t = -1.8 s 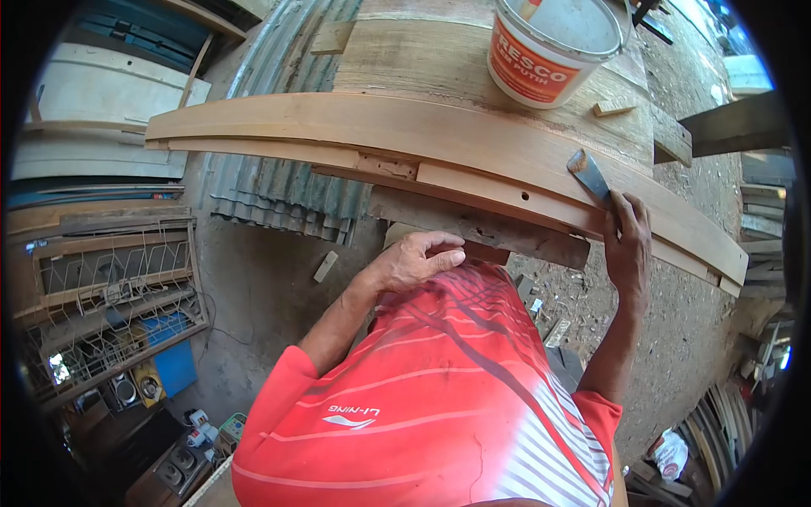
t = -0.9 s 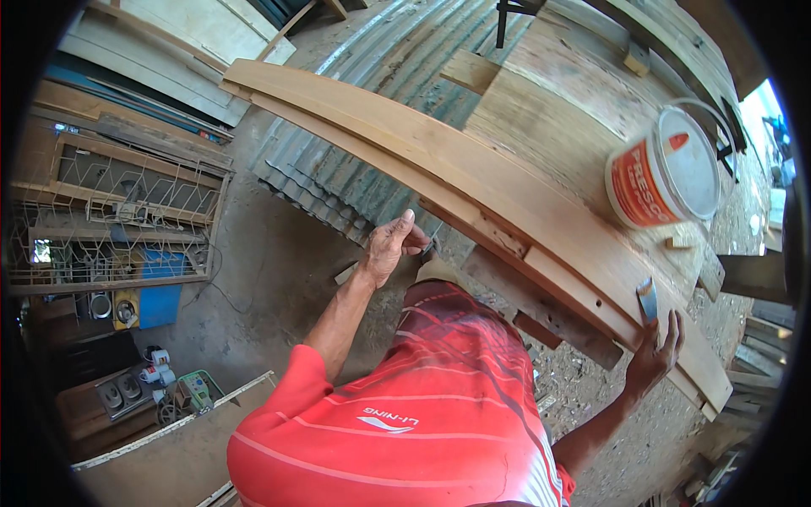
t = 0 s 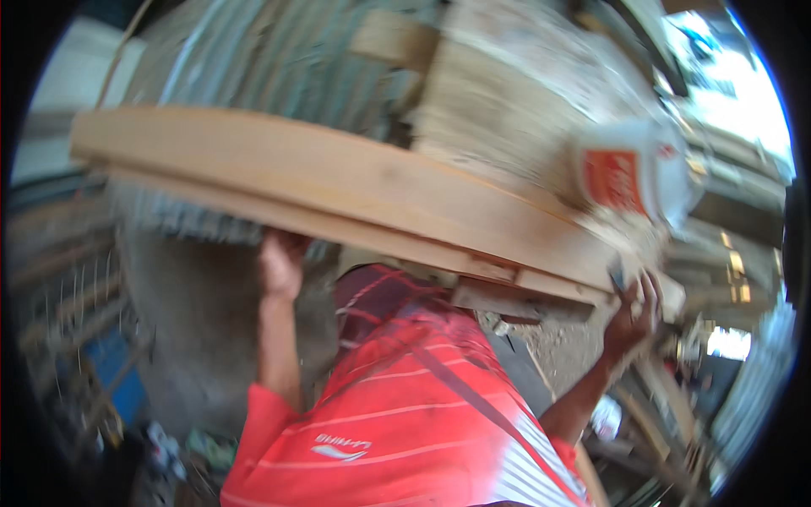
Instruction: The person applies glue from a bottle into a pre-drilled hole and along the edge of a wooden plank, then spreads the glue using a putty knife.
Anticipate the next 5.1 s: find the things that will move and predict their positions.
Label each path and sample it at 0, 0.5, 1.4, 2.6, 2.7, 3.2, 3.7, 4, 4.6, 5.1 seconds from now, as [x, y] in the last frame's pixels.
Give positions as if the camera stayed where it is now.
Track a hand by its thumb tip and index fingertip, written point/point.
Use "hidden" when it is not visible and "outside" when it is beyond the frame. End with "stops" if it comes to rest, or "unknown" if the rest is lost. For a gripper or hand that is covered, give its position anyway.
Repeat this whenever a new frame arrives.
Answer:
long wooden plank: [507, 241] [507, 241] [507, 241] [507, 241] [507, 241] [507, 241] [471, 217] [476, 216] [511, 228] [519, 230]
small white glue bottle: hidden hidden hidden [584, 296] [578, 298] [509, 242] [481, 217] [488, 219] [465, 219] [455, 218]
left hand: [267, 222]/[286, 210] [275, 251]/[293, 240] [334, 291]/[337, 294] [584, 325]/[586, 282] [576, 327]/[581, 295] [420, 275]/[427, 243] [267, 200]/[292, 192] [276, 189]/[291, 174] [265, 194]/[283, 179] [265, 192]/[287, 183]
right hand: [634, 284]/[642, 273] [706, 216]/[707, 216] [614, 150]/[609, 147] [599, 308]/[608, 297] [583, 309]/[597, 291] [503, 249]/[503, 226] [477, 228]/[479, 213] [487, 226]/[483, 217] [458, 222]/[467, 218] [448, 219]/[457, 214]

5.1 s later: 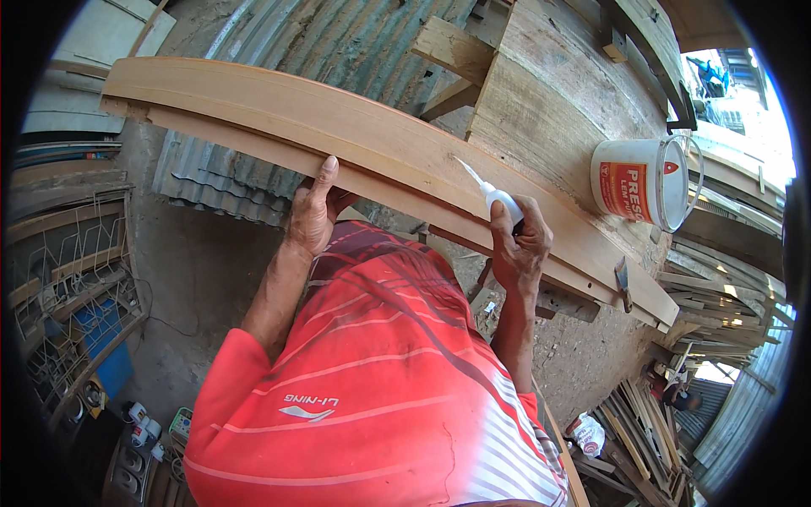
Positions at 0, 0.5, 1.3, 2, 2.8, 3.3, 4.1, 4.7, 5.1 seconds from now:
long wooden plank: [545, 226] [544, 226] [544, 225] [544, 228] [544, 226] [544, 226] [542, 228] [557, 237] [555, 241]
small white glue bottle: [501, 204] [499, 204] [496, 202] [496, 201] [496, 201] [495, 201] [493, 203] [487, 217] [507, 281]
left hand: [329, 158]/[345, 156] [331, 161]/[343, 154] [331, 161]/[343, 154] [330, 160]/[344, 153] [331, 161]/[343, 153] [331, 162]/[342, 152] [331, 161]/[343, 153] [329, 182]/[343, 171] [389, 269]/[382, 249]

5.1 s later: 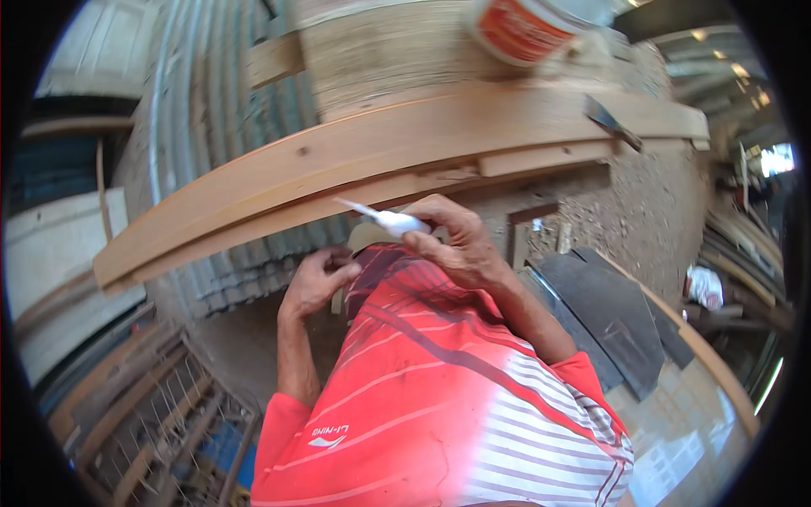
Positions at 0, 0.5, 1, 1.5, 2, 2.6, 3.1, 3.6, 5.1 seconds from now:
long wooden plank: [459, 137] [459, 137] [459, 137] [459, 137] [459, 137] [459, 137] [459, 137] [461, 142] [488, 181]
small white glue bottle: [398, 224] [592, 247] [628, 232] [666, 129] [609, 62] stops
left hand: [356, 269]/[349, 254] [515, 307]/[510, 277] [551, 298]/[546, 268] [516, 259]/[501, 233] [544, 246]/[515, 225] [555, 240]/[536, 234] [327, 272]/[329, 258] [272, 247]/[286, 225] [260, 272]/[261, 246]
right hand: [408, 238]/[401, 220] [561, 258]/[560, 240] [593, 237]/[597, 224] [628, 132]/[629, 122] [590, 66]/[588, 58] [602, 69]/[599, 53] [648, 108]/[650, 95] [672, 146]/[659, 139] [677, 167]/[667, 159]

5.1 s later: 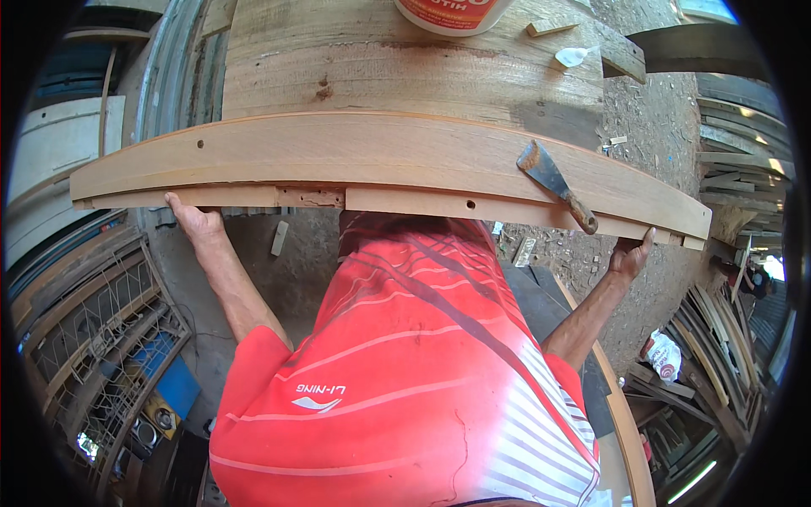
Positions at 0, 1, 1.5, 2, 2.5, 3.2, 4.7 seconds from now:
long wooden plank: [335, 160] [314, 169] [304, 168] [307, 169] [310, 172] stops
putty knife with wooden handle: [558, 185] [558, 185] [558, 185] [558, 185] [558, 185] [558, 185] [501, 186]
left hand: [165, 196]/[177, 174] [198, 204]/[207, 187] [414, 211]/[425, 198] [417, 209]/[426, 192] [421, 197]/[421, 181] [415, 198]/[417, 186] [404, 206]/[422, 179]
right hand: [654, 230]/[647, 216] [651, 213]/[645, 199] [651, 214]/[644, 200] [652, 217]/[645, 204] [650, 216]/[642, 200] [644, 220]/[634, 203] [517, 190]/[519, 169]

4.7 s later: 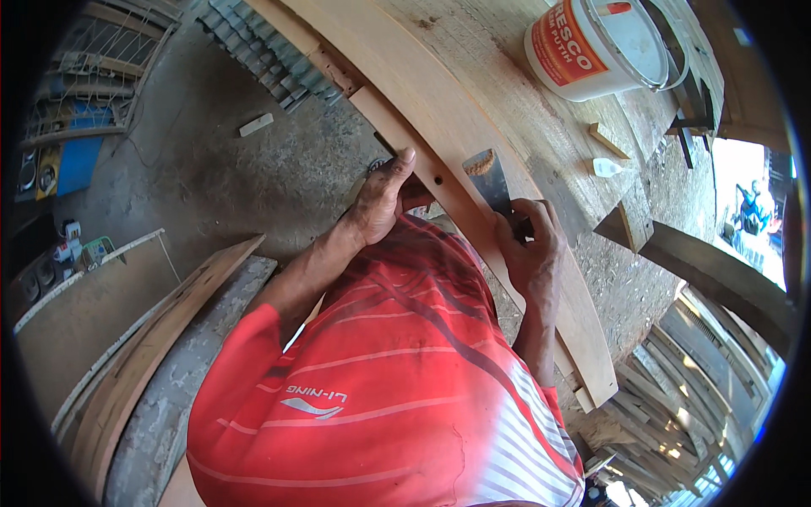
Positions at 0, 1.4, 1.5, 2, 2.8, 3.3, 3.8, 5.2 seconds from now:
long wooden plank: [378, 63] [379, 60] [382, 59] [376, 59] [377, 71] [395, 78] [395, 82] [376, 62]
putty knife with wooden handle: [498, 196] [521, 210] [518, 211] [515, 214] [522, 223] stops
left hand: [408, 150]/[433, 154] [434, 177]/[436, 165] [436, 179]/[439, 164] [431, 173]/[434, 162] [428, 178]/[433, 174] [447, 180]/[444, 187] [444, 187]/[447, 186] [425, 159]/[439, 167]
right hand: [499, 220]/[514, 206] [522, 233]/[537, 218] [520, 234]/[535, 218] [518, 240]/[532, 219] [633, 49]/[633, 43] [609, 76]/[599, 64] [609, 72]/[603, 67] [469, 182]/[469, 175]

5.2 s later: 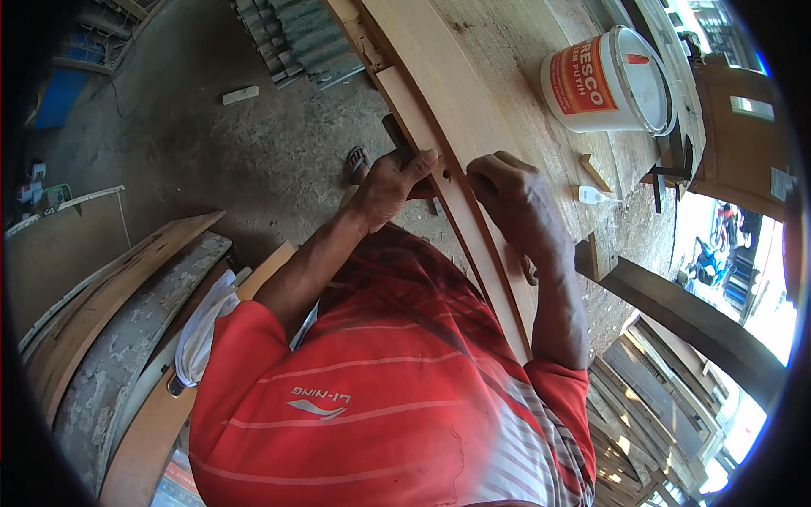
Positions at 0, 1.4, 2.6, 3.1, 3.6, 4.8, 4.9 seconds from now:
left hand: [433, 151]/[441, 164] [431, 152]/[442, 162] [447, 173]/[446, 163] [444, 173]/[446, 161] [433, 173]/[434, 161] [444, 174]/[444, 161] [451, 183]/[450, 165]
right hand: [474, 180]/[475, 174] [451, 180]/[455, 176] [472, 185]/[469, 178] stops

